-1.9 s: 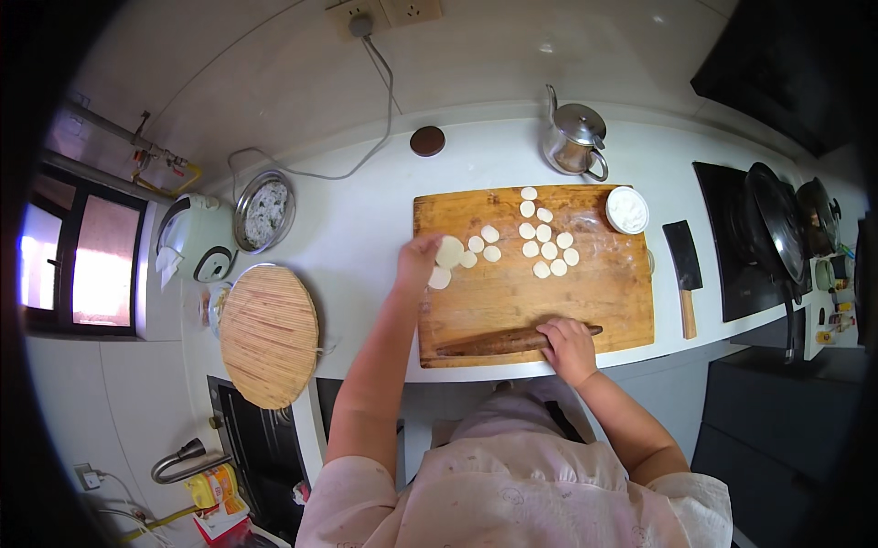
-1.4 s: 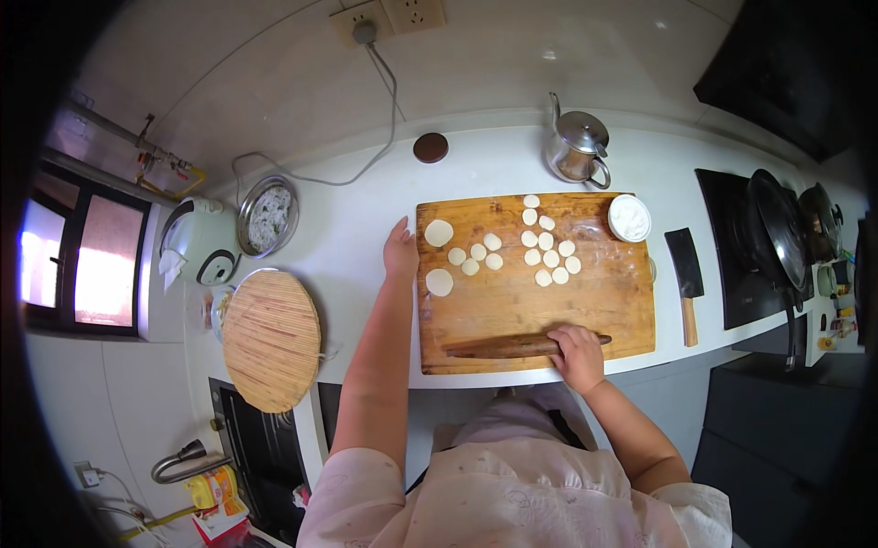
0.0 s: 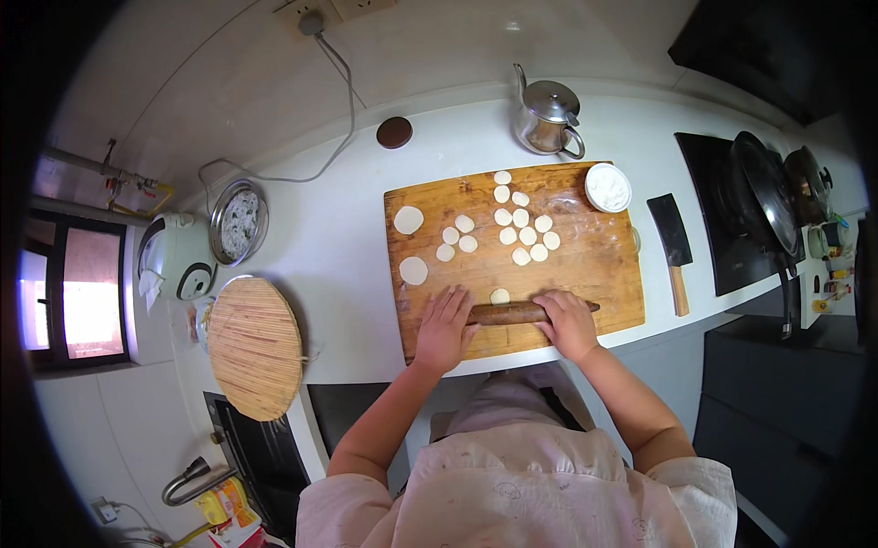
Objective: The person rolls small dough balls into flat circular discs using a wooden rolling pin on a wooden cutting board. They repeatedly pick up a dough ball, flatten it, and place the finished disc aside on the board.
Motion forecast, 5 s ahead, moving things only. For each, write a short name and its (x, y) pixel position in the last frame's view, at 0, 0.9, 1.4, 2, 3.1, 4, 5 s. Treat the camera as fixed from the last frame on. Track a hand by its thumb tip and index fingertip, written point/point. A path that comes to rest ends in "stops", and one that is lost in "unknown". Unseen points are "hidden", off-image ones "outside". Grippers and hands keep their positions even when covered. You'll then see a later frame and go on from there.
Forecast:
wooden rolling pin: (516, 312) (502, 279) (505, 307) (509, 312) (515, 280) (508, 316) (603, 320)
round white dough piece: (499, 296) (498, 290) (498, 297) (491, 290) (501, 292) (499, 292) (554, 201)
left hand: (473, 324)/(470, 295) (467, 275)/(445, 240) (498, 301)/(487, 284) (486, 288)/(483, 282) (486, 264)/(470, 225) (484, 304)/(479, 279) (553, 229)/(550, 204)
right hand: (539, 326)/(536, 301) (510, 256)/(519, 221) (518, 317)/(524, 271) (529, 317)/(524, 298) (529, 263)/(541, 232) (519, 334)/(526, 295) (624, 329)/(619, 307)

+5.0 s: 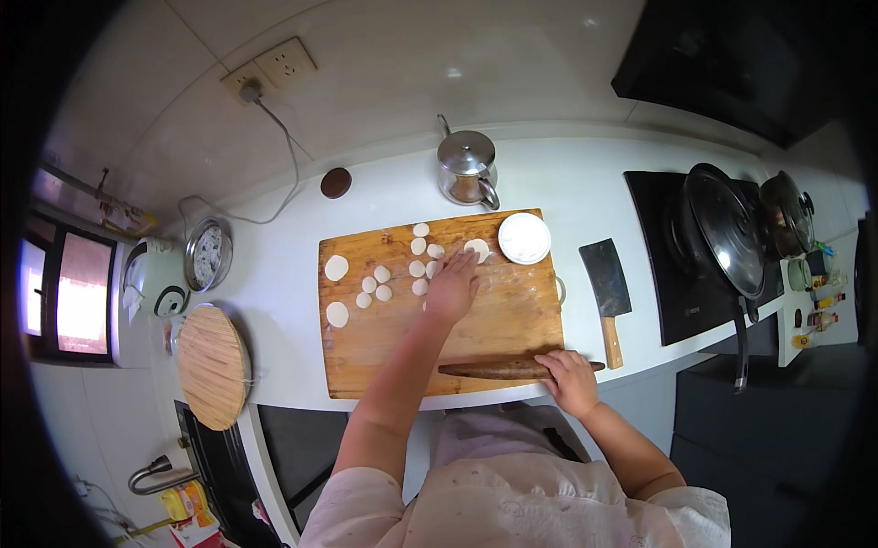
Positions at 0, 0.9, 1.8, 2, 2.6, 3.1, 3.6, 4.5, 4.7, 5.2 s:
wooden rolling pin: (521, 370) (531, 365) (547, 365) (546, 366) (502, 353) (482, 309) (476, 311) (482, 363) (472, 359) (464, 349)
round white dough piece: (476, 251) (497, 315) (503, 286) (485, 265) (478, 325) (476, 325) (473, 326) (456, 346) stops
left hand: (476, 278)/(475, 253) (494, 315)/(489, 302) (509, 325)/(500, 285) (506, 300)/(489, 264) (455, 362)/(447, 330) (455, 320)/(426, 289) (448, 328)/(418, 300) (454, 364)/(442, 337) (446, 375)/(426, 347) (441, 367)/(412, 340)
right hand: (545, 380)/(538, 358) (555, 371)/(542, 352) (572, 372)/(561, 352) (570, 372)/(559, 352) (532, 354)/(515, 337) (492, 303)/(486, 263) (478, 307)/(475, 265) (509, 371)/(492, 350) (495, 364)/(477, 343) (480, 357)/(466, 321)

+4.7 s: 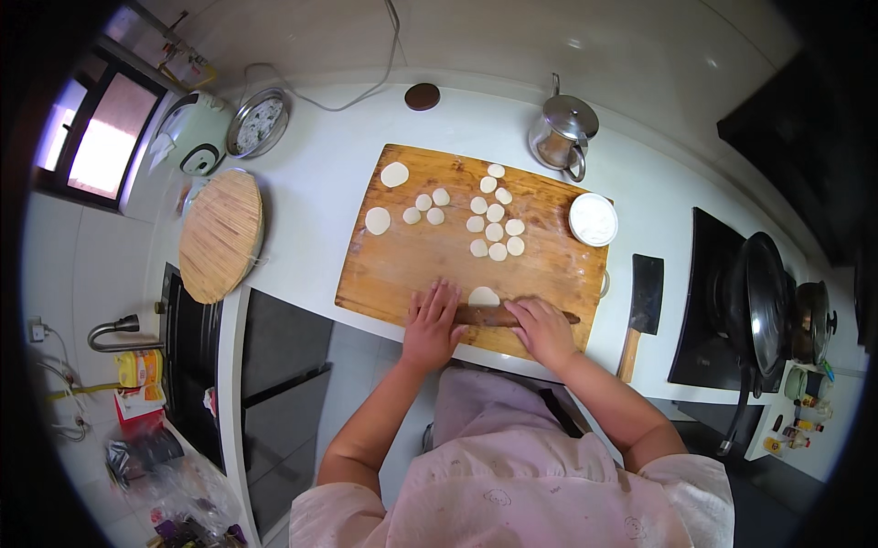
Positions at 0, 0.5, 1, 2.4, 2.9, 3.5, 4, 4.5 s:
wooden rolling pin: (495, 316) (491, 304) (485, 289) (491, 326) (483, 282) (489, 320) (480, 323) (490, 320)
round white dough piece: (483, 299) (483, 295) (480, 300) (481, 297) (481, 296) (489, 318) (475, 305) (377, 240)
left hand: (462, 324)/(454, 287) (459, 313)/(443, 275) (447, 299)/(428, 265) (445, 304)/(441, 285) (445, 275)/(433, 243) (487, 334)/(501, 298) (467, 302)/(473, 291) (447, 266)/(451, 236)
right hand: (515, 331)/(507, 303) (504, 318)/(505, 276) (488, 286)/(493, 242) (514, 340)/(508, 315) (492, 272)/(499, 232) (514, 333)/(507, 306) (505, 338)/(497, 312) (515, 336)/(510, 311)

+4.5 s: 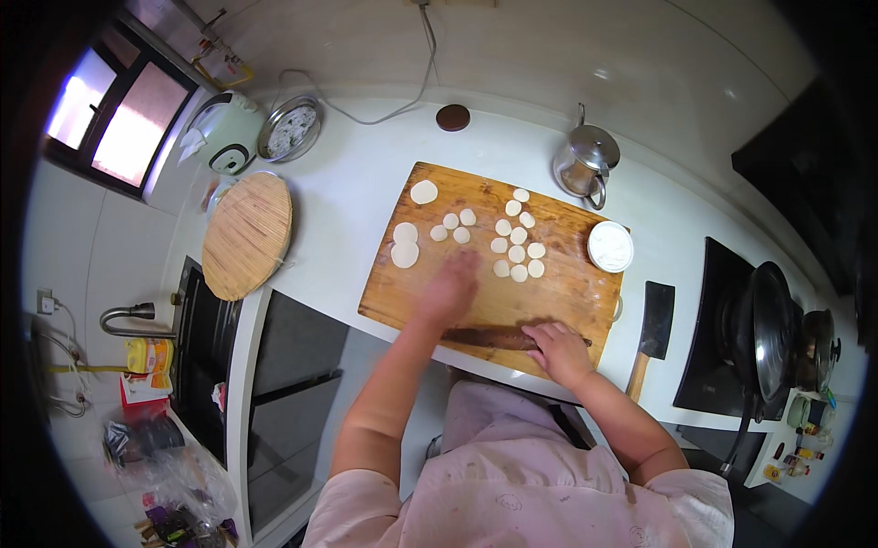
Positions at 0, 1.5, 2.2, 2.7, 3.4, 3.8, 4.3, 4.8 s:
wooden rolling pin: (506, 338) (514, 319) (512, 331) (543, 345) (564, 347) (568, 347) (563, 346) (553, 358)
round white dough piece: (501, 269) (510, 309) (511, 313) (539, 248) (564, 242) (567, 252) (552, 255) hidden
left hand: (468, 284)/(474, 256) (485, 330)/(477, 291) (506, 324)/(510, 307) (542, 266)/(544, 257) (562, 266)/(570, 246) (563, 263)/(566, 252) (554, 295)/(558, 257) (538, 337)/(561, 310)
right hand: (529, 355)/(526, 330) (527, 333)/(535, 296) (532, 348)/(532, 324) (561, 362)/(562, 339) (580, 368)/(585, 344) (586, 367)/(589, 343) (582, 366)/(584, 342) (576, 373)/(575, 351)

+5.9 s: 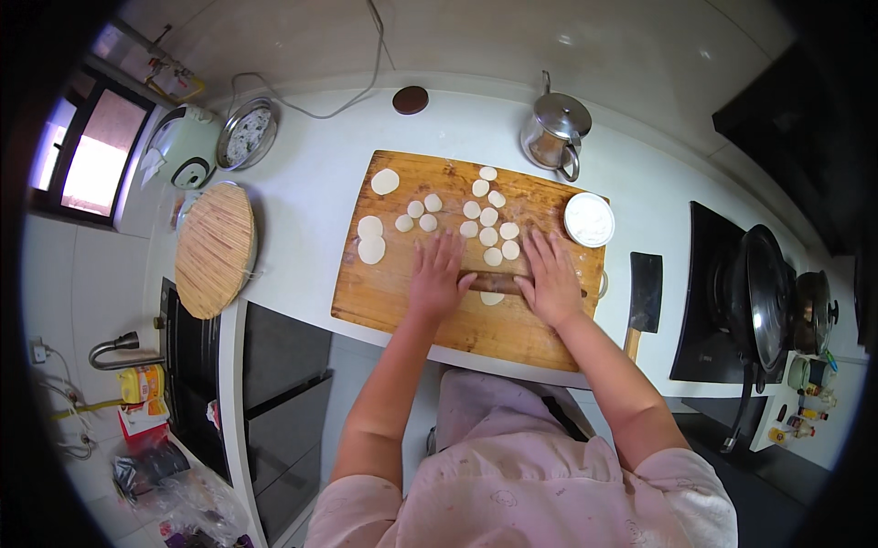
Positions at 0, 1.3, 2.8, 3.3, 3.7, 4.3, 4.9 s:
wooden rolling pin: (501, 284) (504, 327) (500, 310) (499, 312) (492, 303) (497, 313) (504, 331)
left hand: (471, 277)/(460, 239) (464, 344)/(469, 316) (460, 330)/(453, 294) (466, 340)/(449, 298) (461, 326)/(440, 285) (472, 311)/(466, 283) (451, 285)/(449, 277)
right hand: (517, 278)/(527, 238) (490, 219)/(486, 214) (516, 326)/(514, 293) (509, 333)/(512, 287) (501, 315)/(507, 270) (514, 333)/(518, 295) (527, 341)/(518, 321)

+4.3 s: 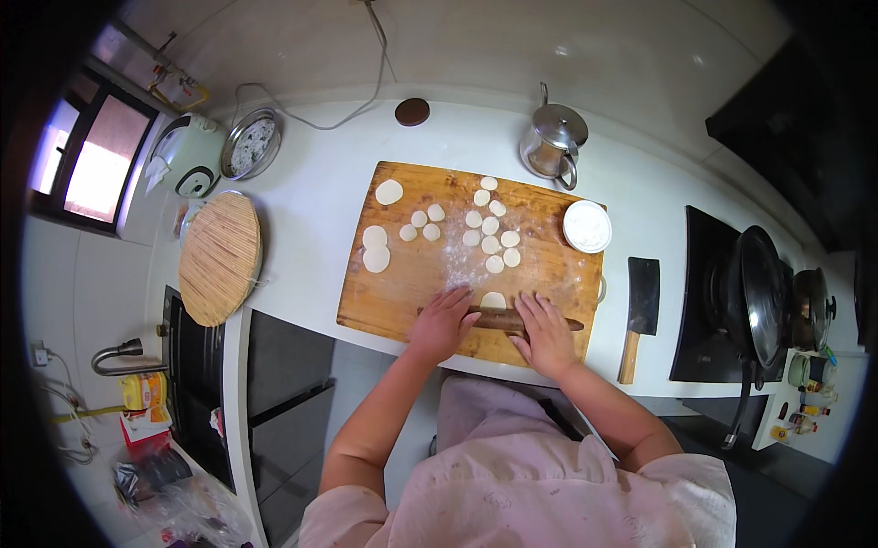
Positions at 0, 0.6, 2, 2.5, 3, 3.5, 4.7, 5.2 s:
wooden rolling pin: (499, 319) (506, 337) (506, 294) (501, 293) (510, 291) (503, 335) (494, 349) (496, 323)
left hand: (475, 318)/(468, 290) (454, 292)/(452, 284) (477, 306)/(457, 266) (471, 308)/(449, 268) (485, 296)/(472, 255) (463, 369)/(462, 329) (484, 336)/(489, 311) (479, 313)/(484, 280)
right hand: (516, 339)/(520, 301) (529, 346)/(519, 326) (513, 290)/(517, 252) (507, 290)/(511, 249) (528, 290)/(545, 252) (529, 351)/(523, 325) (523, 361)/(510, 341) (516, 344)/(516, 313)

